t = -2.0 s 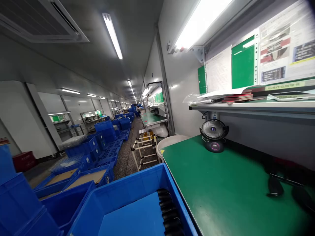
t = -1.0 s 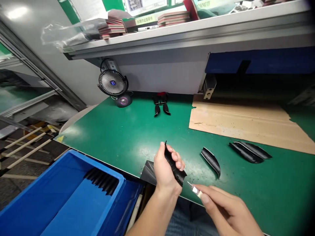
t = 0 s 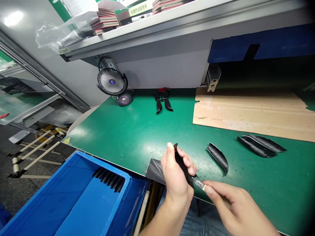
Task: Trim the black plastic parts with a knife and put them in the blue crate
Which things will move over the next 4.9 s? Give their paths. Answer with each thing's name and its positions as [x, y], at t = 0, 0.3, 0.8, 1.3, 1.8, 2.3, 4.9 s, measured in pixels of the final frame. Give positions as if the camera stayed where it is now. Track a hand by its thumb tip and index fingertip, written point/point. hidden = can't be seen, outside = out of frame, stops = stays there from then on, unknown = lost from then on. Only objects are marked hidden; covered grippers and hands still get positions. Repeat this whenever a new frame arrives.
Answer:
utility knife: [201, 186] [203, 185] [216, 184] [231, 208] [234, 173] [271, 181] [238, 188]
curved black plastic part: [183, 165] [183, 165] [192, 168] [186, 164] [192, 149] [203, 148] [203, 148]
curved black plastic part: [218, 158] [218, 158] [218, 158] [218, 158] [221, 155] [221, 173] [174, 144]
left hand: [170, 143]/[181, 155] [170, 144]/[179, 154] [178, 146]/[188, 156] [183, 151]/[182, 148] [193, 137]/[189, 144] [223, 148]/[236, 159] [172, 133]/[174, 134]
right hand: [207, 191]/[202, 198] [213, 193]/[204, 186] [201, 179]/[200, 185] [212, 194]/[206, 179] [227, 172]/[227, 166] [262, 184]/[251, 166] [230, 182]/[226, 190]

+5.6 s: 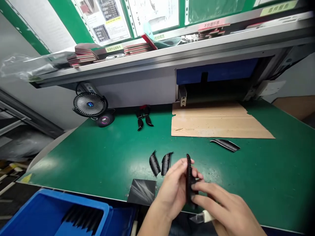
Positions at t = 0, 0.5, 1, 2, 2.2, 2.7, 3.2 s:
utility knife: [204, 217] [194, 200] [187, 202] [206, 200] [232, 177] [238, 140] [193, 198]
curved black plastic part: [190, 182] [171, 186] [173, 191] [179, 188] [211, 162] [220, 161] [220, 161]
curved black plastic part: [226, 144] [226, 144] [226, 144] [226, 144] [226, 144] [222, 140] [172, 180]
left hand: [185, 162]/[193, 164] [142, 165]/[150, 184] [141, 169]/[150, 191] [154, 164]/[163, 182] [191, 168]/[183, 159] [200, 169]/[191, 157] [150, 161]/[153, 178]
right hand: [212, 206]/[194, 206] [193, 208]/[186, 191] [187, 203]/[178, 188] [196, 194]/[194, 186] [220, 171]/[222, 171] [234, 139]/[236, 139] [196, 200]/[188, 185]

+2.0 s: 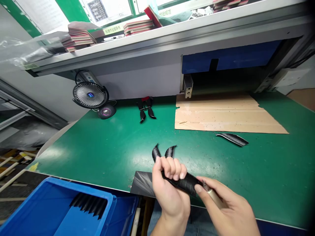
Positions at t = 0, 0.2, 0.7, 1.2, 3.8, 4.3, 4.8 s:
utility knife: [215, 197] [241, 173] [250, 134] [202, 195] hidden hidden hidden
curved black plastic part: [170, 152] [170, 152] [170, 152] [170, 152] [169, 231] [149, 197] [138, 189]
curved black plastic part: [185, 183] [216, 157] [226, 156] stops
curved black plastic part: [233, 139] [233, 139] [230, 135] [179, 176] [228, 159] stops
left hand: [159, 159]/[169, 177] [198, 163]/[189, 154] [209, 164]/[198, 152] [154, 155]/[158, 173] [162, 216]/[168, 226] [120, 173]/[124, 171] [120, 175]/[124, 175]
right hand: [204, 191]/[201, 182] [228, 166]/[229, 166] [245, 133]/[247, 133] [205, 198]/[195, 181] unknown

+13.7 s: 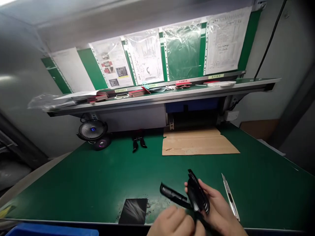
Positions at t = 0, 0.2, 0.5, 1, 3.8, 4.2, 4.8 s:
utility knife: [231, 198] [231, 198] [231, 198] [231, 198] [225, 185] [207, 194] [168, 213]
pair of curved black plastic parts: [197, 193] [197, 164] [193, 163] [201, 167] stops
curved black plastic part: [173, 195] [164, 179] [157, 166] [165, 164] [160, 192] [158, 199] [157, 197]
curved black plastic part: hidden hidden [185, 204] [187, 204] [181, 179] stops
black plastic sprue: hidden hidden [172, 183] [178, 185] hidden hidden hidden
right hand: [197, 180]/[187, 184] [193, 166]/[193, 168] [191, 164]/[193, 161] [184, 204]/[179, 199] [227, 182]/[232, 185] unknown

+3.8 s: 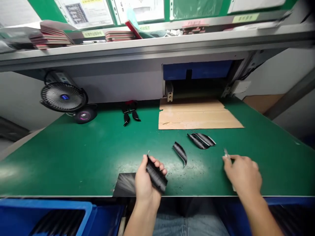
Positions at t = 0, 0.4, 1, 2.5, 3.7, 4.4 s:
utility knife: [228, 161] [211, 171] [166, 200] [185, 168] [166, 204] [166, 197]
curved black plastic part: [156, 174] [154, 181] [152, 182] [155, 154] [151, 157] [151, 157]
curved black plastic part: [180, 153] [180, 153] [180, 153] [180, 153] [156, 181] [156, 182]
left hand: [149, 156]/[153, 162] [142, 161]/[149, 165] [140, 161]/[150, 168] [152, 141]/[153, 144] [139, 160]/[146, 168] [140, 163]/[148, 171]

